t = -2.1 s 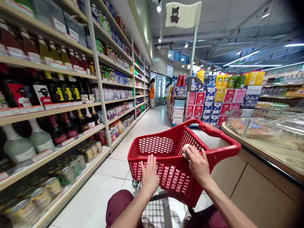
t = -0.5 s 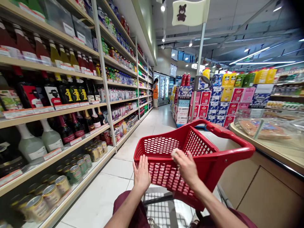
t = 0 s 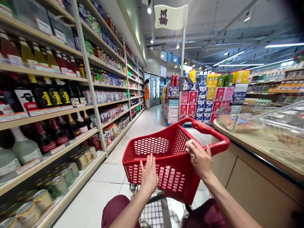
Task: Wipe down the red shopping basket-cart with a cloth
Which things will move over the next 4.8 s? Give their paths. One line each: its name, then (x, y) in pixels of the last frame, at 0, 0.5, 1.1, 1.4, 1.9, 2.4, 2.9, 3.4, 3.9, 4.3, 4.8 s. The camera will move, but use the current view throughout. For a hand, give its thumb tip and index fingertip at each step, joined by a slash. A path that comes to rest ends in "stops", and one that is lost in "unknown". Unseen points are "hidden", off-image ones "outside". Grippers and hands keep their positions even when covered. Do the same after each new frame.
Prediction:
red shopping basket-cart: (165, 158) (163, 159) (164, 157) (164, 156) (163, 150) (164, 142) (165, 140) (166, 137) (171, 136) stops
small white cloth: (190, 145) (195, 144) (214, 138) (213, 137) (173, 142) (163, 141) (166, 141) (159, 152) (183, 151) (176, 149) (174, 148)
left hand: (156, 175)/(156, 159) (166, 172)/(167, 156) (166, 173)/(166, 156) (165, 170)/(162, 155) (160, 165)/(155, 151) (154, 163)/(150, 150) (148, 165)/(143, 153) (157, 169)/(154, 155) (165, 160)/(165, 150) (161, 161)/(164, 149) (161, 162)/(164, 149)
right hand: (190, 155)/(184, 147) (208, 150)/(199, 143) (214, 148)/(208, 140) (211, 147)/(207, 139) (182, 147)/(173, 142) (169, 147)/(162, 143) (167, 149)/(161, 143) (169, 158)/(161, 152) (184, 158)/(179, 150) (179, 157)/(174, 148) (180, 157)/(173, 149)

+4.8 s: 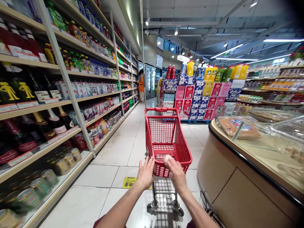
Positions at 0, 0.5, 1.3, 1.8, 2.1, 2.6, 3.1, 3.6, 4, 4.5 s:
small white cloth: (168, 159) (184, 159) (182, 161) (180, 181) (161, 173) (177, 165) (184, 178) (187, 157) (187, 159) (172, 157)
left hand: (150, 178)/(155, 159) (155, 177)/(157, 159) (155, 178)/(156, 159) (154, 179)/(157, 159) (153, 178)/(157, 160) (152, 177)/(156, 159) (156, 174)/(159, 159) (157, 177)/(159, 160) (156, 178)/(159, 160) (157, 179)/(159, 161)
right hand: (174, 171)/(166, 161) (184, 169)/(178, 158) (189, 174)/(183, 164) (187, 186)/(177, 176) (167, 180)/(158, 175) (184, 181)/(174, 172) (192, 182)/(181, 174) (191, 172)/(185, 162) (186, 170)/(180, 158) (181, 171)/(172, 160)

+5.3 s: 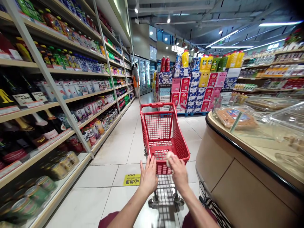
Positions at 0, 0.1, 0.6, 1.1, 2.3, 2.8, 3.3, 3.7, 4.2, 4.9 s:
small white cloth: (170, 156) (183, 156) (164, 156) (182, 155) (169, 155) (174, 154) (164, 155) (154, 156) (173, 168) (182, 166)
left hand: (155, 177)/(156, 159) (156, 177)/(157, 159) (157, 176)/(156, 158) (157, 176)/(156, 158) (156, 176)/(156, 159) (154, 174)/(155, 157) (153, 177)/(154, 159) (146, 173)/(146, 155) (155, 175)/(156, 157) (151, 178)/(153, 160)
right hand: (178, 168)/(170, 158) (181, 168)/(175, 156) (175, 169)/(166, 159) (183, 166)/(176, 155) (178, 167)/(169, 157) (176, 165)/(169, 154) (170, 166)/(165, 155) (162, 168)/(155, 159) (182, 178)/(172, 168) (189, 179)/(181, 170)

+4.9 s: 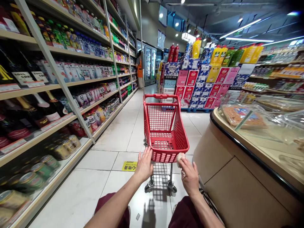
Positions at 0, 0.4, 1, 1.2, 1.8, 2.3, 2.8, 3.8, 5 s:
small white cloth: (181, 158) (157, 154) (169, 156) (172, 164) (182, 158) (186, 152) (180, 146) (178, 148) (181, 150)
left hand: (149, 167)/(152, 150) (147, 168)/(150, 151) (154, 166)/(157, 150) (157, 166)/(161, 150) unknown
right hand: (185, 170)/(178, 161) (162, 170)/(154, 163) (175, 171)/(166, 162) (179, 171)/(170, 163) (187, 167)/(179, 160) (191, 164)/(185, 154) (182, 156)/(176, 146) (179, 158)/(173, 147) (187, 159)/(181, 148)

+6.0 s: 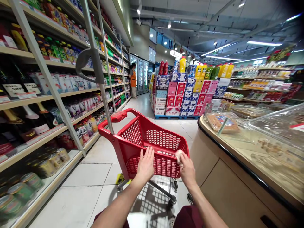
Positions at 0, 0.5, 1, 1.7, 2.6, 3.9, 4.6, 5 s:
red shopping basket-cart: (148, 146) (147, 147) (146, 147) (146, 147) (143, 144) (147, 150) (152, 160) (153, 158)
small white cloth: (179, 155) (182, 152) (159, 147) (126, 142) (164, 146) (185, 158) (193, 167) (187, 170)
left hand: (154, 165)/(155, 150) (154, 165)/(154, 151) (149, 164)/(148, 149) (115, 156)/(113, 141) (137, 155)/(138, 144) (147, 169)/(148, 153) (152, 184)/(154, 164) (147, 174)/(148, 157)
right hand: (183, 166)/(178, 154) (182, 163)/(178, 151) (167, 156)/(160, 147) (132, 153)/(126, 144) (167, 155)/(162, 147) (187, 174)/(182, 162) (197, 185)/(192, 171) (191, 192)/(183, 177)

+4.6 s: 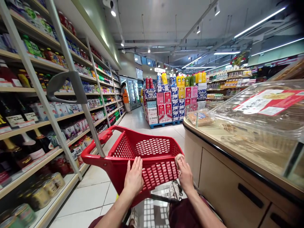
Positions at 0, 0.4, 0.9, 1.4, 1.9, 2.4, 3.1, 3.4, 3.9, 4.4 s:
red shopping basket-cart: (141, 157) (142, 155) (141, 162) (142, 167) (143, 168) (142, 163) (140, 161) stops
small white cloth: (179, 159) (174, 162) (164, 179) (127, 162) (114, 178) (142, 162) (158, 165) (166, 169) (179, 164) (175, 169)
left hand: (142, 176)/(142, 160) (137, 169)/(138, 155) (134, 175)/(133, 159) (111, 172)/(119, 159) (95, 182)/(100, 163) (127, 186)/(132, 168) (148, 184)/(153, 166) (152, 182)/(158, 165) (159, 182)/(166, 166) (153, 182)/(158, 165)
right hand: (184, 173)/(178, 162) (180, 181)/(172, 169) (171, 183)/(162, 172) (134, 178)/(125, 170) (116, 181)/(108, 177) (147, 176)/(139, 169) (164, 176)/(157, 168) (173, 177)/(165, 168) (185, 178)/(178, 166) (182, 177)/(173, 166)

